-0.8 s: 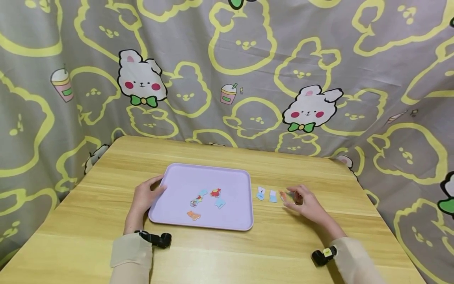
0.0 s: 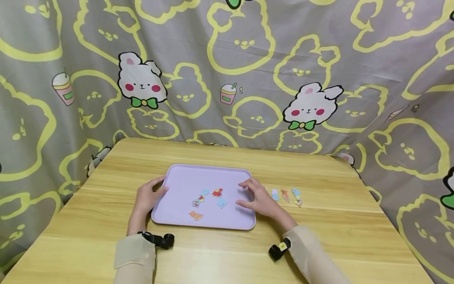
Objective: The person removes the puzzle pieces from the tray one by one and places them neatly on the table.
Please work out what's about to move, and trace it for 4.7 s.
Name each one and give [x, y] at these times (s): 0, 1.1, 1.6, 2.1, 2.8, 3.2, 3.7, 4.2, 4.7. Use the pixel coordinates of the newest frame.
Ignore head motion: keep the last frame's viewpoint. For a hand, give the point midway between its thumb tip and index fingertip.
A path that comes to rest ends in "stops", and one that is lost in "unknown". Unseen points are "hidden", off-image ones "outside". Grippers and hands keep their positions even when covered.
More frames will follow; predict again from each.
small light blue puzzle piece: [222, 204] [223, 204] [218, 202] [218, 199] [221, 197] [228, 198] [235, 198] [242, 199] [251, 201]
right hand: [238, 196] [220, 206] [216, 205] [216, 201] [220, 201] [226, 201] [234, 201] [242, 203] [251, 204]

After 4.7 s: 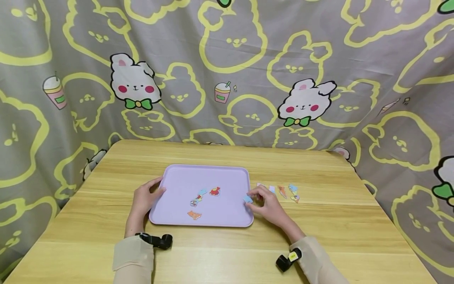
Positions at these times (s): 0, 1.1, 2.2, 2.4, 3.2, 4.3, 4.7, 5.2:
small light blue puzzle piece: [248, 199] [258, 202] stops
right hand: [248, 202] [258, 205] [257, 203] [252, 199] [223, 192] [215, 197] [211, 200] [211, 201]

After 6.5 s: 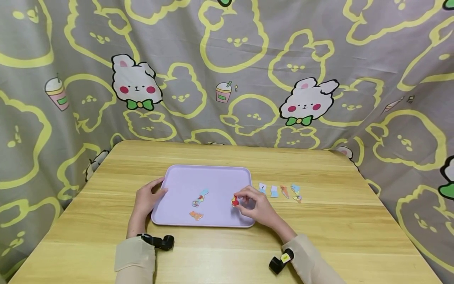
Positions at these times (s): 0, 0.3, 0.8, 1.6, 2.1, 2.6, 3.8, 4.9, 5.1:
red puzzle piece: [235, 202] [243, 204] [260, 204] [274, 206] stops
right hand: [236, 204] [244, 205] [260, 206] [276, 207] [278, 207] [278, 206] [229, 207] [193, 217] [193, 219]

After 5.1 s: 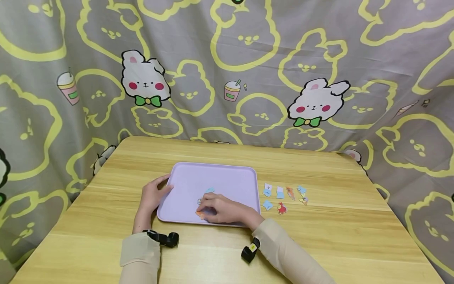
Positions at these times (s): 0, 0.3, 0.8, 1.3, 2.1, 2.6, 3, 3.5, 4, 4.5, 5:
orange puzzle piece: [201, 214] [201, 215] [199, 206] [204, 202] [220, 200] [229, 200] [236, 198] [245, 197] [257, 198] [270, 201] [283, 204]
right hand: [199, 217] [200, 217] [199, 209] [204, 207] [220, 204] [229, 203] [235, 202] [246, 201] [259, 201] [271, 203] [284, 207]

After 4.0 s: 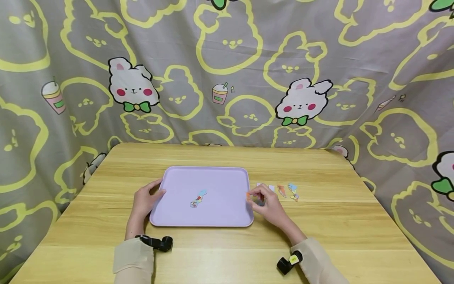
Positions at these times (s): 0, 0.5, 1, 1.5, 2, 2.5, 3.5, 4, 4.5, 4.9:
orange puzzle piece: [248, 197] [261, 200] [274, 202] [282, 202] [286, 205] stops
right hand: [250, 200] [263, 202] [276, 204] [284, 205] [288, 207] [287, 208] [262, 203] [230, 197] [208, 198] [200, 201]

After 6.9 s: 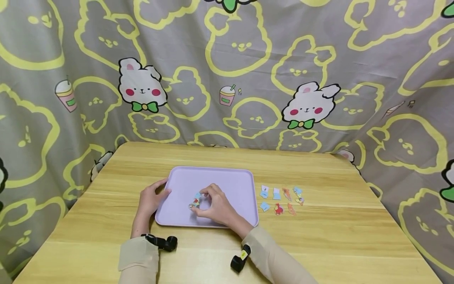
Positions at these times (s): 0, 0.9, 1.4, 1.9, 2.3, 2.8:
long blue, red and grey puzzle piece: [196, 201] [213, 201] [225, 202] [242, 202] [256, 205] [268, 207]
right hand: [195, 204] [212, 203] [224, 204] [242, 204] [257, 208] [269, 210]

